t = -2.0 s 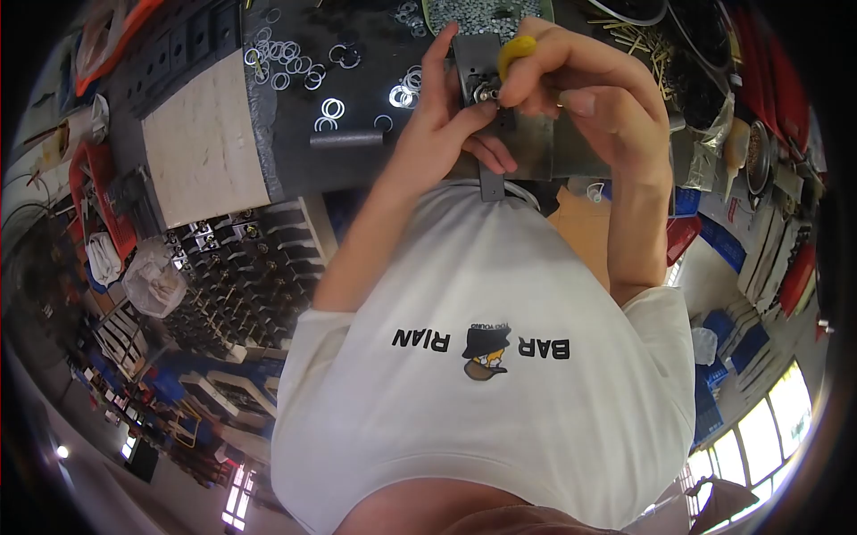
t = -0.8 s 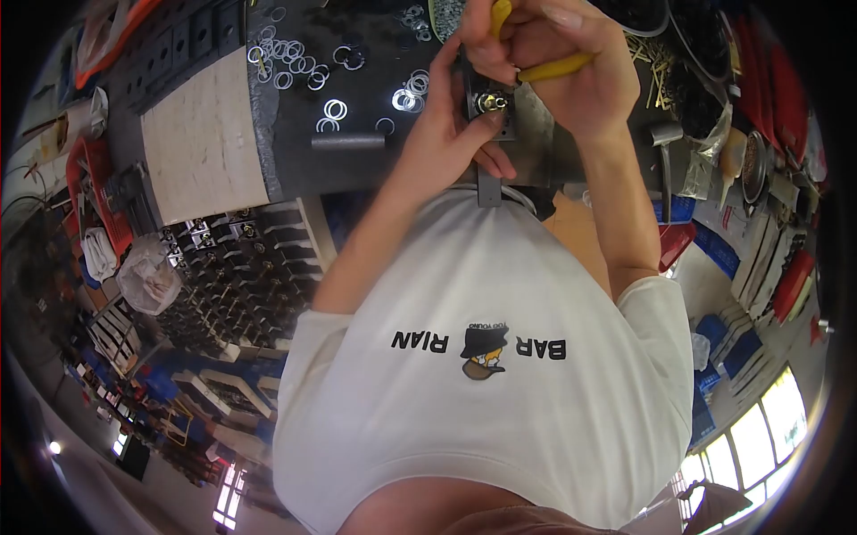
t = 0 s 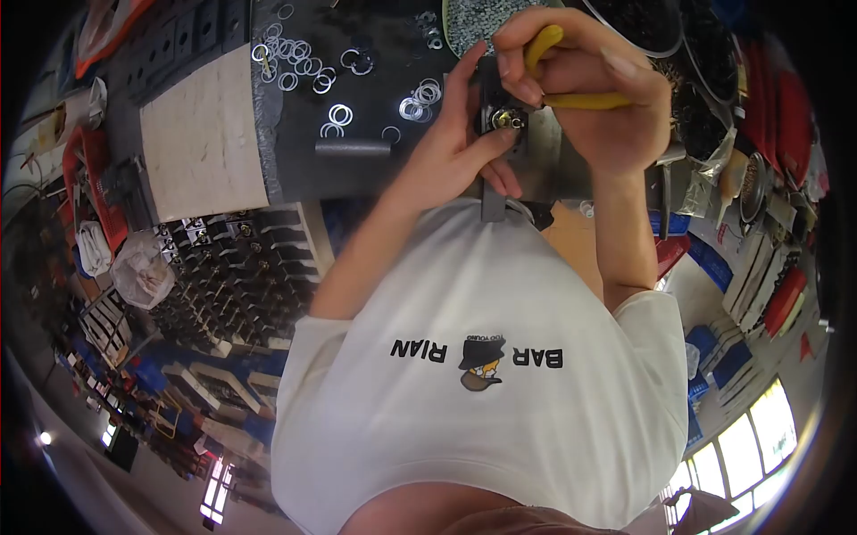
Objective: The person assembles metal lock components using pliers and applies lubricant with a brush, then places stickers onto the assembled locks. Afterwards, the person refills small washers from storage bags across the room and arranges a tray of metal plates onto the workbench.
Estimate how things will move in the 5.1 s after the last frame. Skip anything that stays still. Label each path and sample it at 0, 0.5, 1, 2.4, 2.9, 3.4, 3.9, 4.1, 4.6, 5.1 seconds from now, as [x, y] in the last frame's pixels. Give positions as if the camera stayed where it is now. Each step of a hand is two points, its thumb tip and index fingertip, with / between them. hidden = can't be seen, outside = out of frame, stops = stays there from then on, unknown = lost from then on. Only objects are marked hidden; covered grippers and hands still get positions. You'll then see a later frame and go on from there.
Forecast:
yellow-handled pliers: [556, 80] [569, 80] [551, 90] [561, 100] [526, 118] [525, 105] [666, 133] [628, 169] [571, 216] [568, 224]
left hand: [509, 134]/[476, 52] [508, 132]/[477, 53] [506, 135]/[479, 56] [519, 166]/[513, 67] [518, 169]/[517, 117] [520, 168]/[517, 119] [510, 159]/[482, 99] [491, 125]/[492, 88] [460, 80]/[513, 89] [509, 207]/[471, 52]
right hand: [646, 42]/[520, 26] [638, 73]/[516, 55] [601, 53]/[504, 71] [601, 107]/[538, 55] [588, 94]/[511, 110] [559, 69]/[483, 71] [702, 121]/[634, 137] [572, 173]/[547, 128] [525, 203]/[519, 201] [532, 197]/[514, 215]

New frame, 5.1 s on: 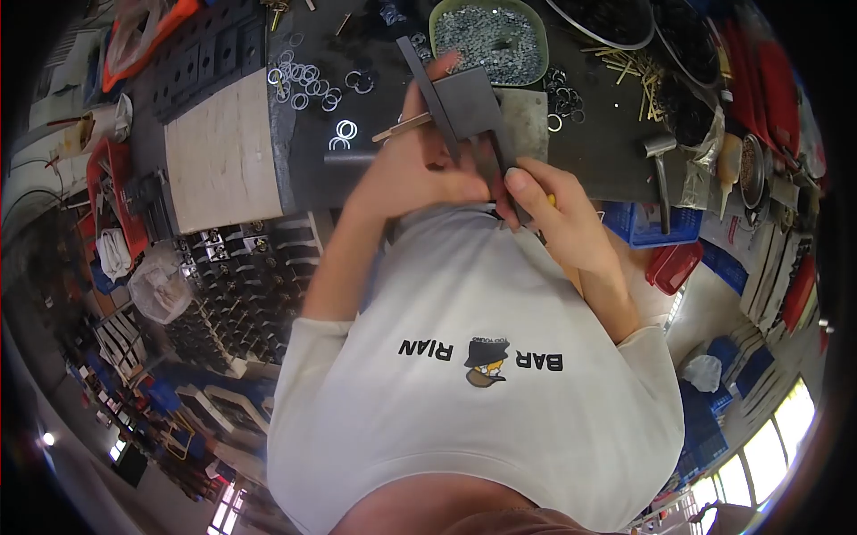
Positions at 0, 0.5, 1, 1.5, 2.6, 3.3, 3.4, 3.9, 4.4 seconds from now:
dark metal door handle lock assembly: [465, 110] [475, 138] [471, 144] [470, 145] [455, 125] [320, 155] [233, 248] [311, 375] hidden
yellow-handled pliers: [550, 202] [560, 186] [561, 196] [557, 197] [544, 205] [604, 164] hidden hidden hidden
left hand: [490, 187]/[447, 59] [500, 165]/[424, 63] [498, 176]/[437, 73] [491, 170]/[433, 78] [456, 135]/[449, 78] [329, 176]/[309, 133] [251, 239]/[236, 229] [303, 367]/[315, 369] [269, 362]/[279, 359]
right hand: [510, 176]/[500, 201] [517, 157]/[500, 113] [514, 166]/[497, 120] [517, 162]/[498, 118] [504, 225]/[520, 197] [542, 148]/[549, 132] [548, 125]/[557, 108] [532, 117]/[551, 91] [543, 115]/[563, 86]

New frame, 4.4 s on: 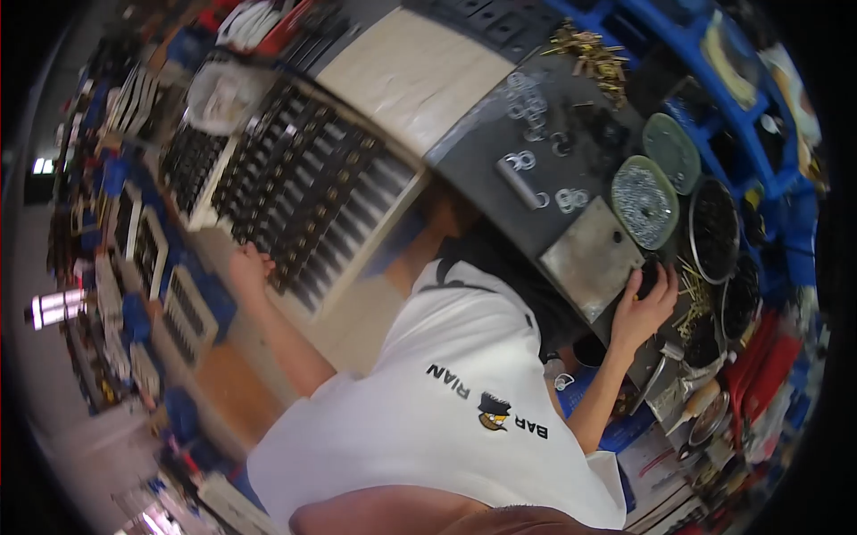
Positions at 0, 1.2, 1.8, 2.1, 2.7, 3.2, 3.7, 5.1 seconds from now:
yellow sticker sheet: hidden hidden [760, 160] [799, 306] outside [209, 365] [260, 254] [249, 197]
left hand: [254, 240]/[262, 248] [706, 114]/[705, 103] [724, 223]/[752, 169] [722, 446]/[783, 392] outside [194, 304]/[211, 301] [247, 241]/[255, 240] [237, 199]/[246, 200]
right hand: [641, 271]/[664, 265] [654, 273]/[676, 268] [704, 275]/[718, 261] [791, 346]/[766, 346] outside [182, 312]/[167, 302] [271, 201]/[269, 196] [226, 134]/[228, 132]

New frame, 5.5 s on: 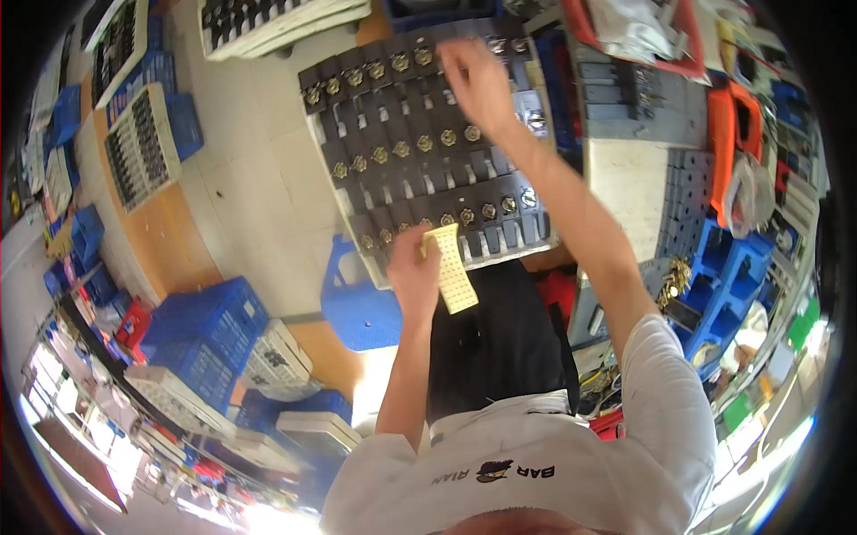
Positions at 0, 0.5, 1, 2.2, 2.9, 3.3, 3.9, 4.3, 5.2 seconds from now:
yellow sticker sheet: [451, 267] [536, 388] [674, 338] hidden hidden hidden hidden hidden hidden
white tray of assembled locks: [428, 150] [428, 150] [428, 150] [428, 150] [435, 151] [429, 147] [378, 117] [269, 35] outside
left hand: [431, 241]/[426, 231] [541, 364]/[536, 350] [544, 374]/[536, 355] [242, 370]/[243, 351] [382, 25]/[374, 21] [422, 11]/[417, 31] outside/[347, 12] outside unknown
right hand: [447, 69]/[447, 62] [556, 385]/[559, 376] [675, 343]/[686, 339] [454, 299]/[456, 297] [482, 253]/[478, 260] [483, 254]/[477, 251] [441, 249]/[440, 243] [303, 113]/[331, 141] outside/[262, 8]

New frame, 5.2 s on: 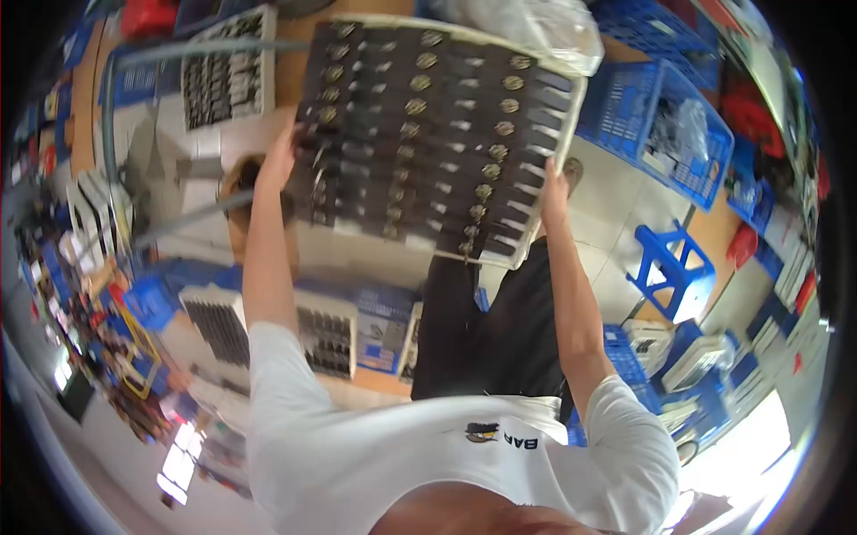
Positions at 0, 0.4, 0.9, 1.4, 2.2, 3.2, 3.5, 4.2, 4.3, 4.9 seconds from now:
white tray of assembled locks: [431, 140] [436, 142] [439, 142] [413, 133] stops
left hand: [290, 118]/[307, 121] [307, 119]/[303, 122] [310, 112]/[301, 123] [280, 128]/[281, 124] [750, 278]/[739, 278] unknown
right hand: [552, 159]/[545, 160] [549, 158]/[547, 157] [550, 158]/[546, 153] [597, 251]/[603, 232] [677, 347]/[672, 341] [752, 282]/[748, 277] [777, 268]/[773, 266] unknown

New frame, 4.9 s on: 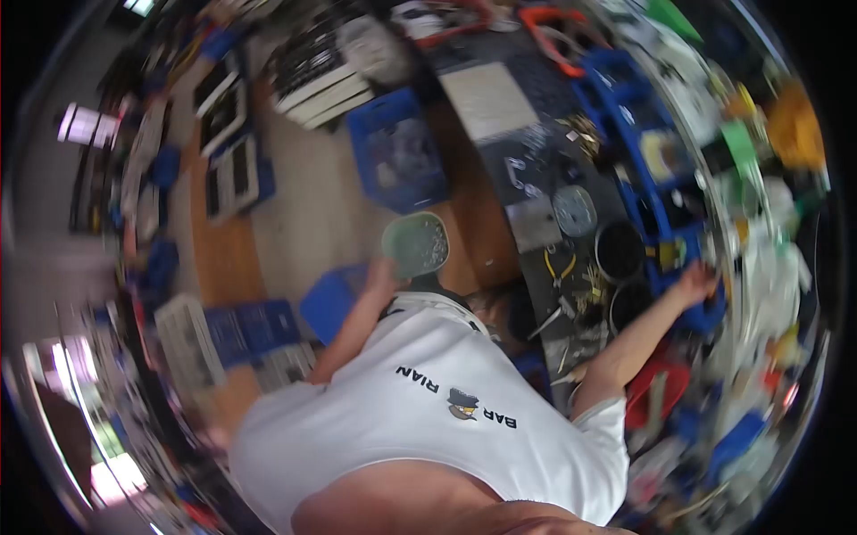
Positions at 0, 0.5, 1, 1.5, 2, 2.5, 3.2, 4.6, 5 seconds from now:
green bowl with a few washers: [415, 245] [315, 249] [239, 198] [218, 149] [194, 110] [195, 48] outside outside outside
small utility knife: hidden hidden [343, 168] [295, 126] [232, 60] [252, 13] outside hidden hidden
left hand: [391, 261]/[396, 255] [297, 264]/[307, 261] [222, 211]/[229, 212] [204, 156]/[211, 158] [185, 115]/[190, 117] [187, 54]/[190, 55] outside outside outside
right hand: [715, 281]/[714, 271] [498, 251]/[496, 258] [346, 170]/[346, 174] [296, 120]/[295, 123] [231, 61]/[236, 63] [259, 56]/[259, 59] outside outside outside

